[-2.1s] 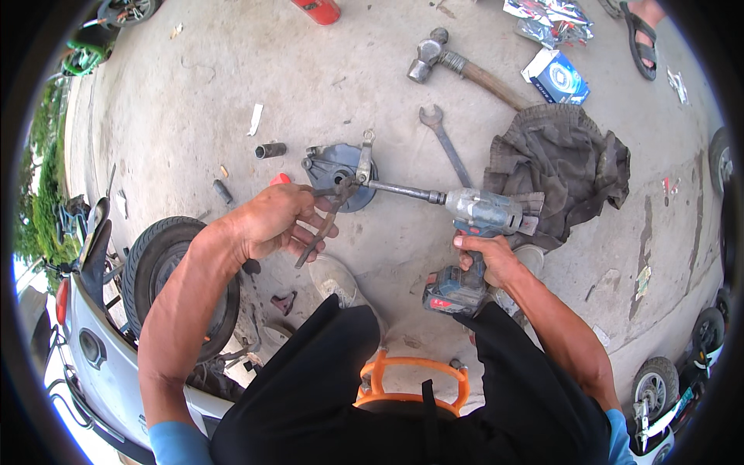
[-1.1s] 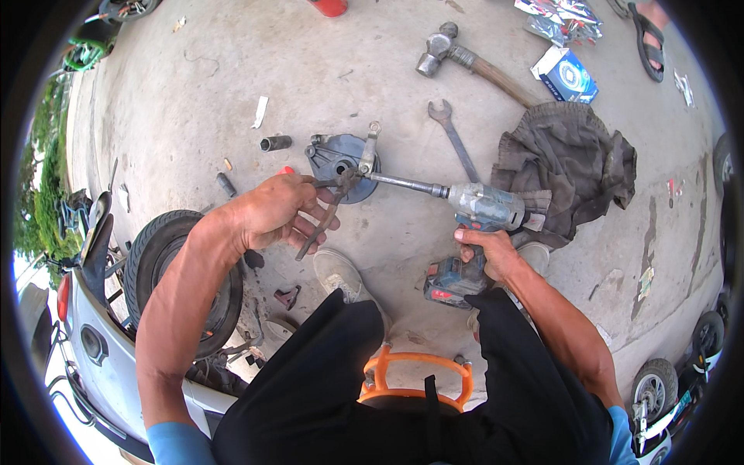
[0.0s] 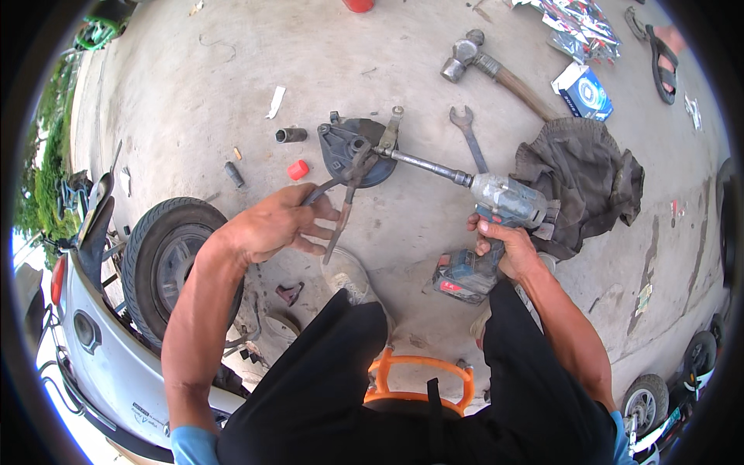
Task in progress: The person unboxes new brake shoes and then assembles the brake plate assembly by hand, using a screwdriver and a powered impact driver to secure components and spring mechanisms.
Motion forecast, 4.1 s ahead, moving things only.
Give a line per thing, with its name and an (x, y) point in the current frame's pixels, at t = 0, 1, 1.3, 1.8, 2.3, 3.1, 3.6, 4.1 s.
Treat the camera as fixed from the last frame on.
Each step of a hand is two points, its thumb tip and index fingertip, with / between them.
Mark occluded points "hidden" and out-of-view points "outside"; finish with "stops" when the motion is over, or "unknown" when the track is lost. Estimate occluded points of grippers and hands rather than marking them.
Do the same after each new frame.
cordless impact driver: (498, 223) (525, 224) (583, 212) (583, 197) (578, 206) stops
metal pliers: (349, 188) (322, 219) stops
brake plate assembly with green shoes: (359, 151) (367, 165) (367, 169) (362, 158) (384, 171) (400, 210) (403, 218) (406, 230)
left hand: (312, 217)/(331, 207) (395, 207)/(367, 153) (381, 208)/(369, 160) (409, 175)/(393, 152) (421, 214)/(422, 187) (381, 227)/(379, 194) (376, 227)/(376, 205) (380, 237)/(382, 219)
right hand: (481, 224)/(475, 219) (512, 226)/(508, 222) (580, 202)/(571, 201) (575, 216)/(584, 212) (442, 201)/(446, 182) (399, 263)/(416, 165) (406, 265)/(415, 175) (412, 273)/(417, 189)

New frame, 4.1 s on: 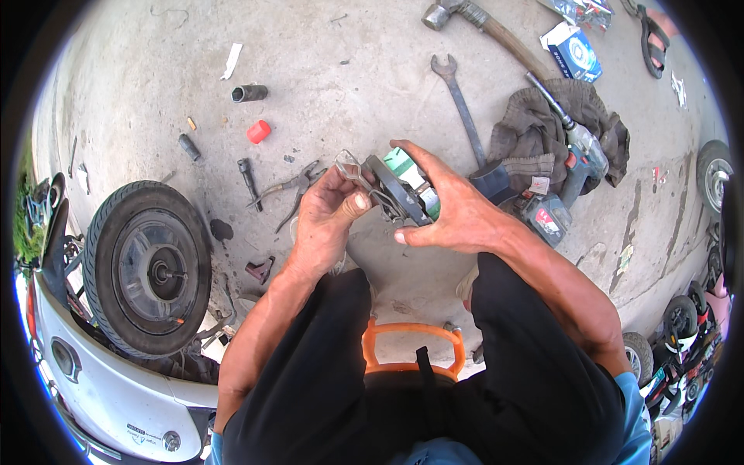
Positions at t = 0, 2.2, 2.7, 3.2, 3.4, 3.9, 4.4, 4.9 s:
brake plate assembly with green shoes: (401, 188) (414, 186) (415, 186) (414, 182) (417, 178) (419, 179) (416, 196) (408, 193)
left hand: (366, 198)/(365, 177) (371, 172)/(378, 165) (373, 167)/(379, 169) (379, 174)/(377, 162) (383, 176)/(374, 152) (385, 169)/(370, 142) (368, 163)/(375, 147) (360, 170)/(366, 142)
right hand: (402, 237)/(402, 142) (427, 229)/(415, 142) (424, 234)/(414, 152) (422, 231)/(417, 148) (422, 226)/(424, 143) (423, 226)/(424, 138) (431, 238)/(419, 144) (425, 236)/(416, 137)

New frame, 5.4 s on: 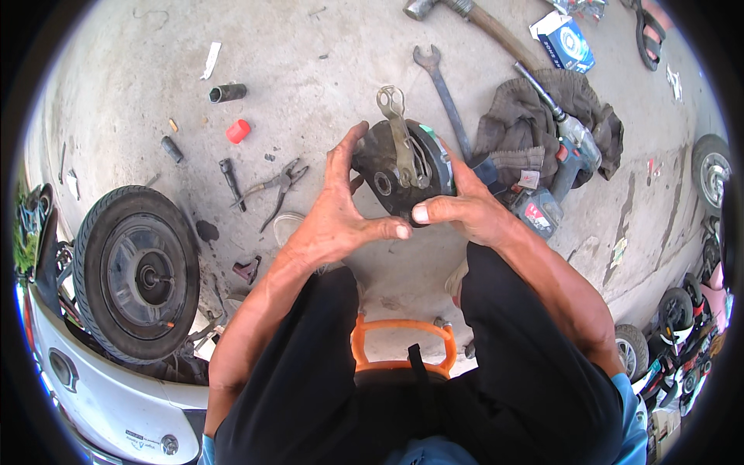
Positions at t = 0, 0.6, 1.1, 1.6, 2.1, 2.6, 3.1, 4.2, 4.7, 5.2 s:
brake plate assembly with green shoes: (403, 166) (408, 173) (405, 182) (391, 167) (376, 156) (401, 163) (393, 148) (416, 154) (415, 152) (393, 155)
left hand: (412, 234)/(361, 129) (383, 201)/(365, 128) (382, 215)/(364, 176) (391, 206)/(365, 194) (386, 169)/(370, 165) (398, 170)/(402, 137) (411, 146)/(398, 103) (432, 153)/(411, 119) (432, 151)/(408, 120) (416, 168)/(386, 127)
right hand: (420, 214)/(408, 134) (425, 217)/(408, 129) (423, 213)/(395, 143) (430, 169)/(406, 125) (394, 174)/(399, 133) (406, 163)/(408, 125) (489, 155)/(499, 115) (435, 154)/(436, 125) (431, 149)/(438, 124) (419, 183)/(424, 148)

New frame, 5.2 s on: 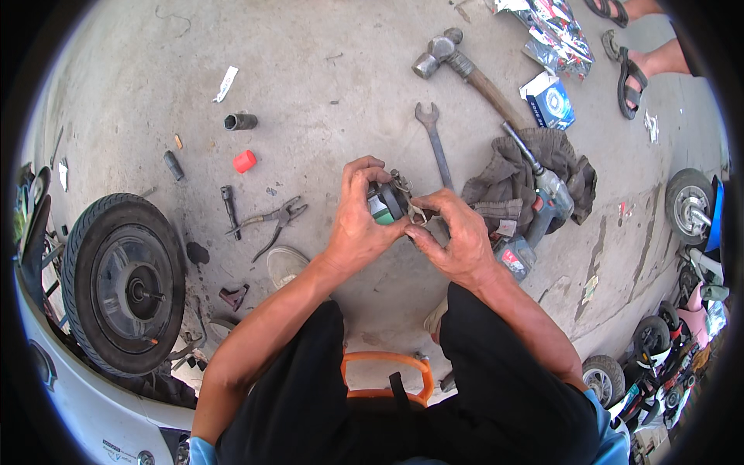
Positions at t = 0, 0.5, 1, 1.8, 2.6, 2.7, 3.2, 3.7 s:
brake plate assembly with green shoes: (391, 203) (383, 210) (388, 220) (406, 203) (407, 200) (406, 200) (408, 199) (427, 193)
left hand: (408, 216)/(386, 178) (403, 228)/(376, 184) (402, 240)/(379, 192) (416, 220)/(395, 171) (416, 213)/(399, 176) (415, 213)/(396, 176) (415, 211)/(399, 179) (416, 202)/(401, 168)
right hand: (412, 230)/(420, 199) (401, 246)/(403, 194) (409, 262)/(402, 217) (433, 200)/(425, 186) (427, 186)/(422, 175) (426, 188)/(421, 176) (423, 184)/(422, 173) (431, 216)/(431, 174)

